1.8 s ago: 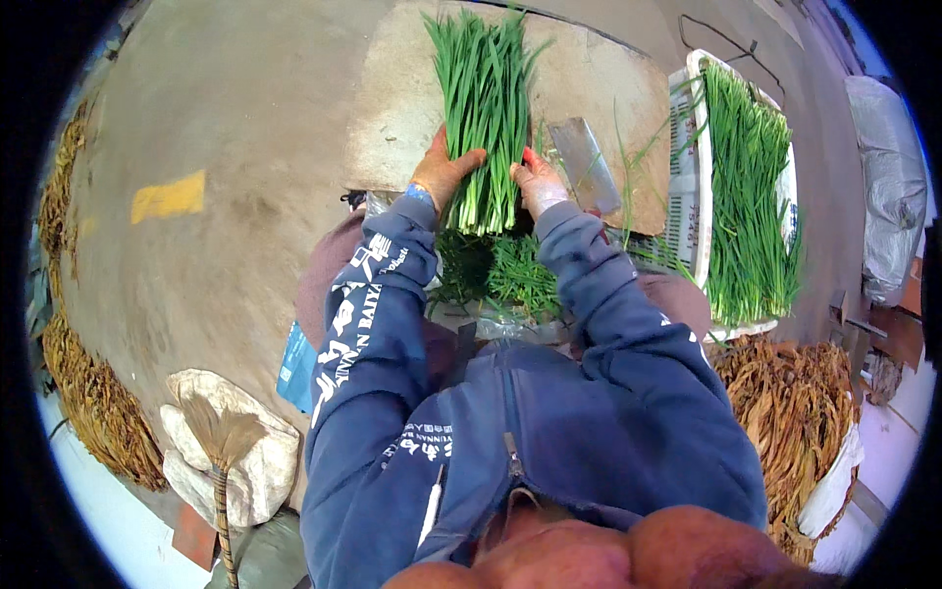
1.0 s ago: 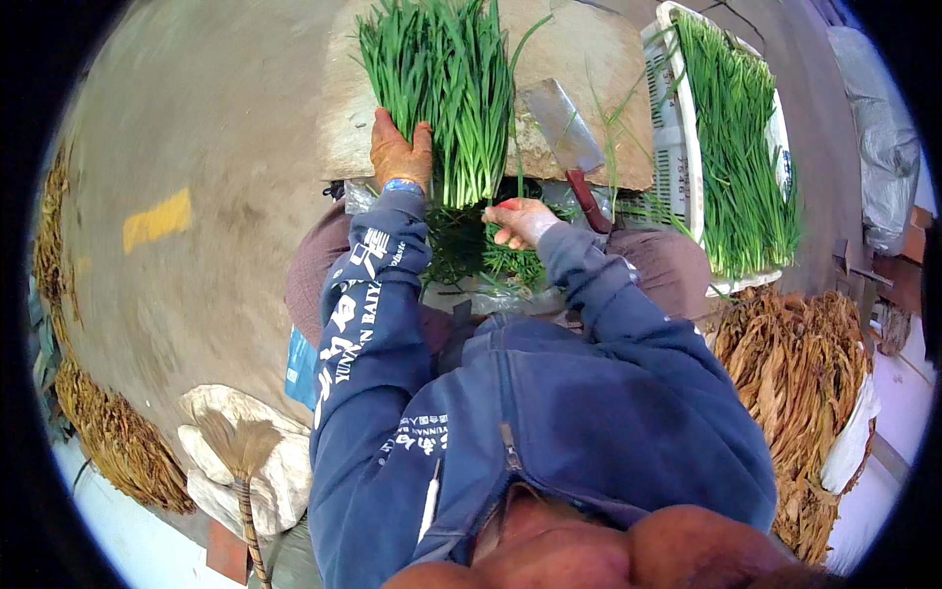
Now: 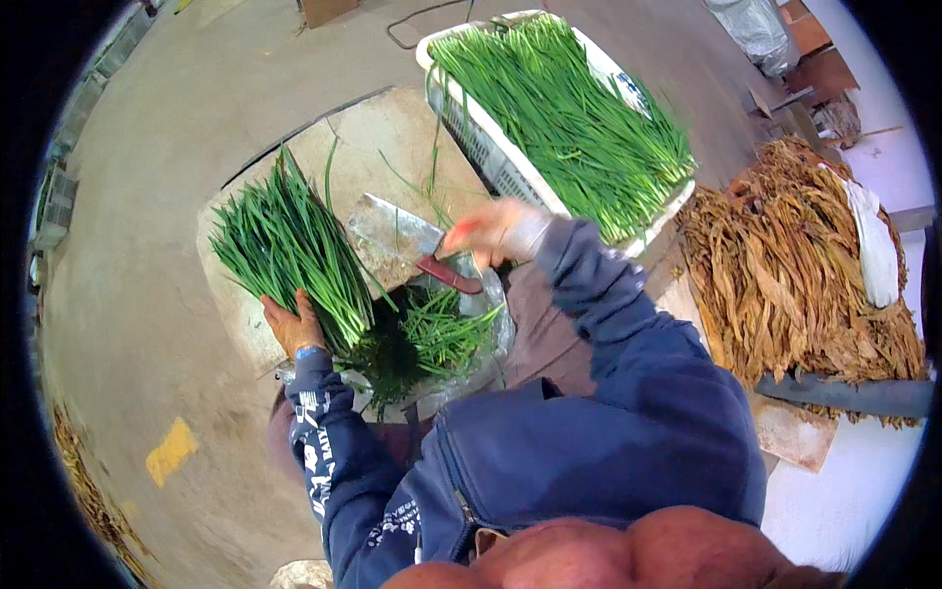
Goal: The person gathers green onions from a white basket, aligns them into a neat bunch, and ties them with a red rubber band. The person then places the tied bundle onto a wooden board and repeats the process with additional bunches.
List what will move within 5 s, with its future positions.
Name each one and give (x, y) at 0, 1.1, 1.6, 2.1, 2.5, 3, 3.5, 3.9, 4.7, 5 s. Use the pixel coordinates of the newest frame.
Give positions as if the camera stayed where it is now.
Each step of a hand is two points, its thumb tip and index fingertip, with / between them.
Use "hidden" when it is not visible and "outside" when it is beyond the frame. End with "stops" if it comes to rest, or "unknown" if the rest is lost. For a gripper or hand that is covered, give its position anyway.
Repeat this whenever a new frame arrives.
bunch of green onions: hidden (453, 60) (475, 65) (576, 110) (452, 285) (400, 224) (374, 143) (291, 203) (316, 376) (318, 392)
left hand: (300, 291)/(263, 296) (265, 284)/(250, 286) (267, 285)/(243, 283) (410, 249)/(444, 243) (413, 290)/(489, 281) (445, 306)/(437, 278) (400, 212)/(388, 187) (363, 225)/(341, 195) (277, 373)/(271, 354) (263, 403)/(256, 388)
right hand: (459, 244)/(460, 244) (437, 71)/(457, 51) (458, 58)/(470, 42) (580, 98)/(593, 67) (481, 381)/(457, 394) (425, 279)/(412, 215) (374, 179)/(369, 148) (345, 159)/(315, 129) (400, 353)/(373, 333) (514, 208)/(477, 215)

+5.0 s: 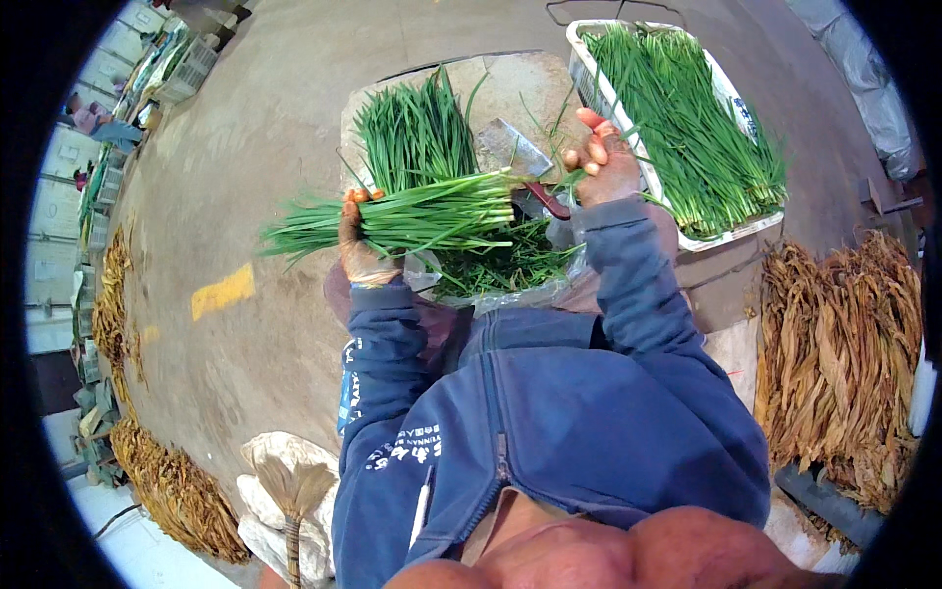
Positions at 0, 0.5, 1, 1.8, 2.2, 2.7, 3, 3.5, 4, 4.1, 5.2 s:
bunch of green onions: (400, 219) (375, 243) (317, 284) (351, 264) (352, 261) (359, 260) (361, 262) (366, 263) (369, 262) (373, 261) (364, 259)
left hand: (351, 206)/(351, 195) (329, 237)/(328, 221) (309, 285)/(302, 264) (301, 266)/(297, 250) (310, 258)/(309, 245) (317, 257)/(316, 245) (323, 256)/(322, 244) (323, 256)/(322, 245) (328, 256)/(326, 247) (330, 254)/(329, 244) (338, 244)/(342, 242)
right hand: (605, 120)/(577, 120) (492, 203)/(491, 192) (476, 214)/(468, 177) (477, 229)/(468, 197) (518, 209)/(518, 193) (503, 203)/(505, 188) (474, 225)/(475, 197) (510, 220)/(522, 198) (490, 220)/(486, 191) (459, 252)/(447, 203) (451, 244)/(444, 209)

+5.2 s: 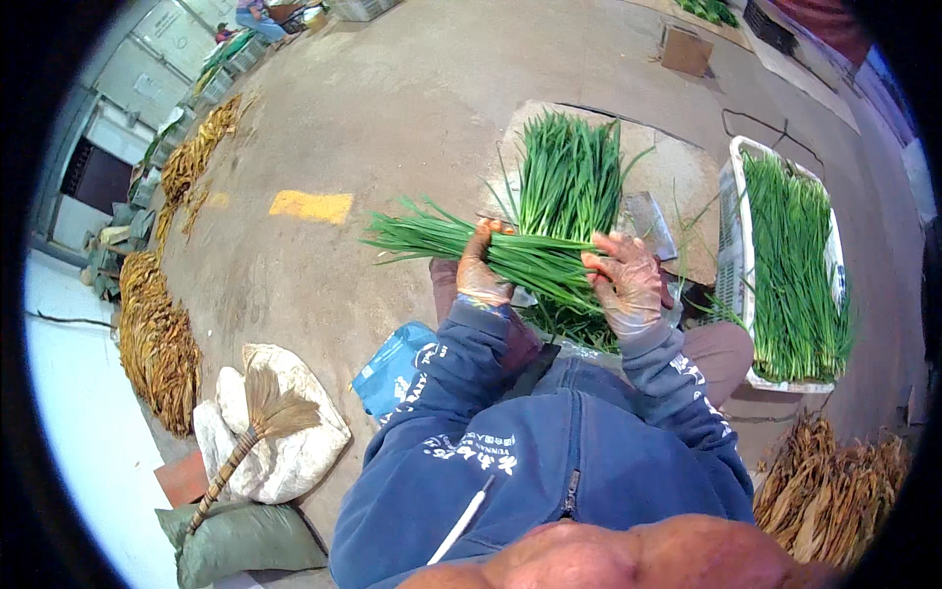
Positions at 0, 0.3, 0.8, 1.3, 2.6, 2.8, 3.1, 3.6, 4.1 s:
bunch of green onions: (497, 252) (495, 251) (515, 249) (501, 248) (520, 251) (530, 253) (519, 250) (614, 186) (685, 268)
left hand: (482, 226)/(486, 226) (457, 226)/(461, 226) (467, 229)/(473, 224) (457, 229)/(461, 224) (467, 230)/(476, 221) (478, 231)/(489, 221) (465, 229)/(473, 219) (615, 203)/(622, 188) (602, 289)/(606, 275)
right hand: (587, 281)/(596, 248) (640, 260)/(627, 258) (573, 286)/(561, 293) (637, 297)/(644, 276) (613, 290)/(612, 270) (591, 287)/(584, 281) (658, 303)/(643, 313) (593, 263)/(618, 203) (700, 271)/(688, 221)

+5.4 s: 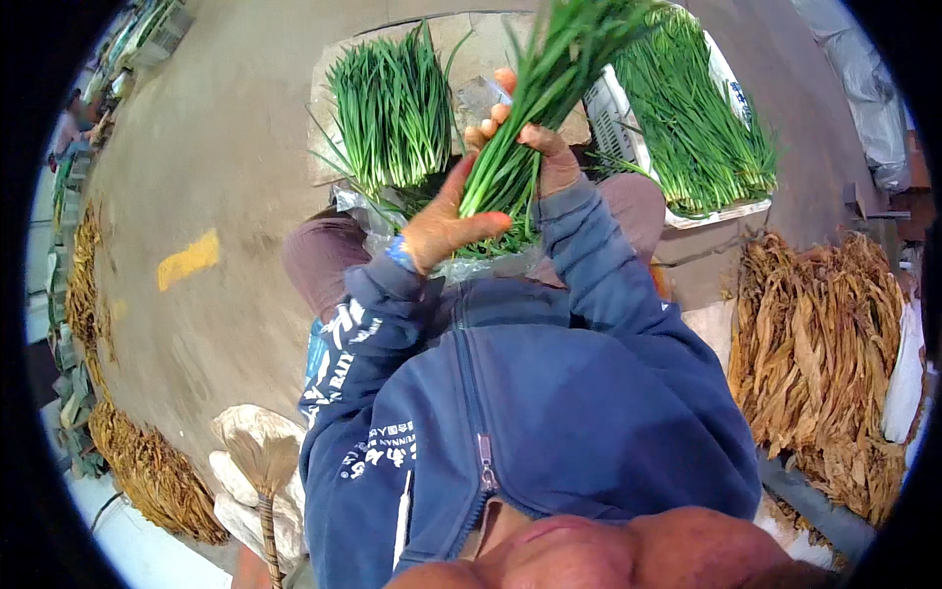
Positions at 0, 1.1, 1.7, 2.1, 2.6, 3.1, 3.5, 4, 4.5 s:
bunch of green onions: (537, 103) (497, 113) (460, 116) (424, 126) (417, 163) (379, 169) (371, 170) (383, 164) (385, 163)
left hand: (499, 219)/(481, 158) (431, 215)/(412, 184) (470, 252)/(477, 230) (452, 246)/(450, 235) (427, 290)/(423, 272) (411, 283)/(413, 292) (406, 280)/(405, 278) (410, 289)/(411, 287) (412, 293)/(412, 281)
right hand: (531, 135)/(506, 81) (476, 152)/(461, 141) (452, 158)/(449, 134) (588, 97)/(623, 63) (485, 110)/(490, 106) (516, 189)/(514, 183) (475, 163)/(479, 134) (461, 168)/(468, 161) (538, 29)/(536, 8)

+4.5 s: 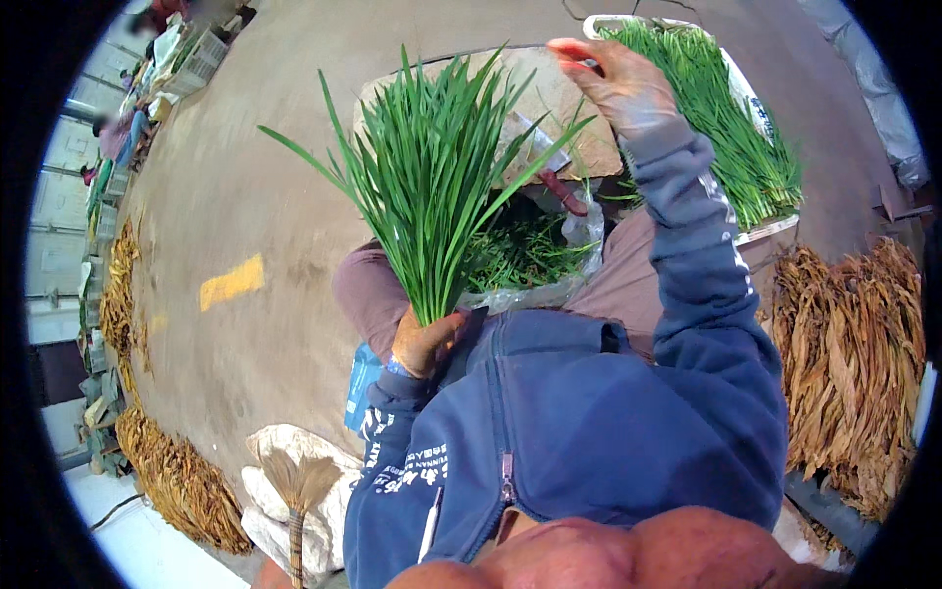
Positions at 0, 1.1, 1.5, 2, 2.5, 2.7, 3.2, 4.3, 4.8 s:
bunch of green onions: (431, 199) (419, 207) (406, 208) (392, 222) (419, 213) (416, 208) (506, 185) (449, 158) (447, 145)
left hand: (459, 320)/(458, 309) (446, 319)/(452, 308) (449, 295)/(452, 302) (423, 301)/(442, 278) (456, 308)/(455, 304) (457, 303)/(455, 294) (496, 280)/(532, 281) (408, 167)/(407, 176) (447, 169)/(404, 167)
right hand: (563, 70)/(560, 49) (536, 66)/(541, 66) (504, 256)/(504, 256) (523, 234)/(515, 196) (512, 213)/(508, 214) (530, 262)/(521, 231) (539, 173)/(472, 150) (423, 135)/(428, 140) (450, 129)/(452, 114)

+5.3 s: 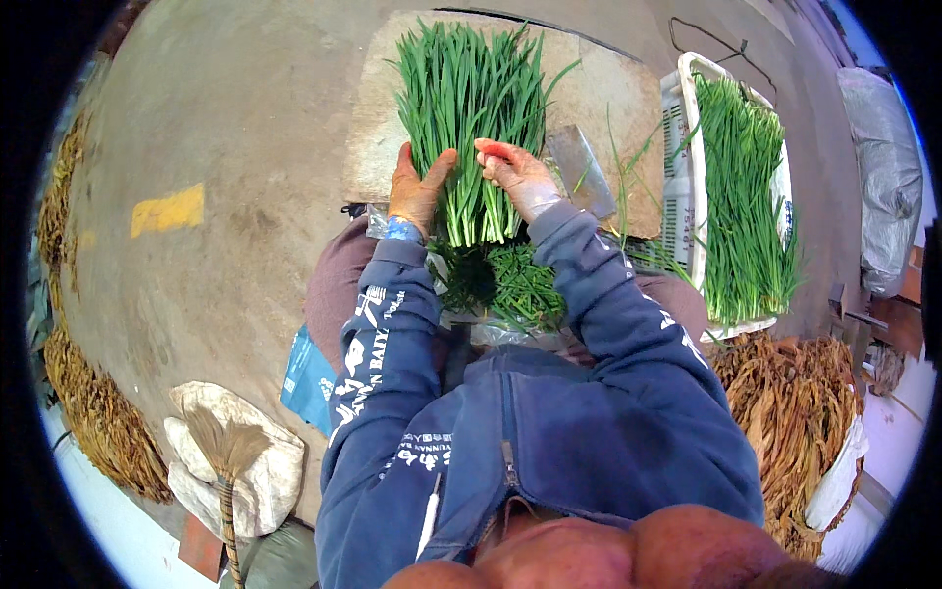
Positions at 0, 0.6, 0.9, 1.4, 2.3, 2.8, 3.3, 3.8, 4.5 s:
bunch of green onions: hidden hidden hidden (738, 108) (757, 124) (763, 190) (732, 284) (670, 297) (690, 135)
left hand: (450, 155)/(421, 146) (480, 168)/(416, 137) (473, 170)/(411, 137) (466, 178)/(409, 146) (469, 179)/(412, 145) (458, 168)/(404, 135) (672, 265)/(699, 301) (673, 319)/(688, 295) (656, 219)/(655, 161)
right hand: (488, 161)/(482, 147) (478, 182)/(477, 175) (535, 158)/(526, 157) (725, 97)/(752, 108) (742, 109)/(773, 116) (771, 176)/(794, 166) (708, 319)/(716, 309) (663, 382)/(713, 347) (675, 175)/(682, 133)

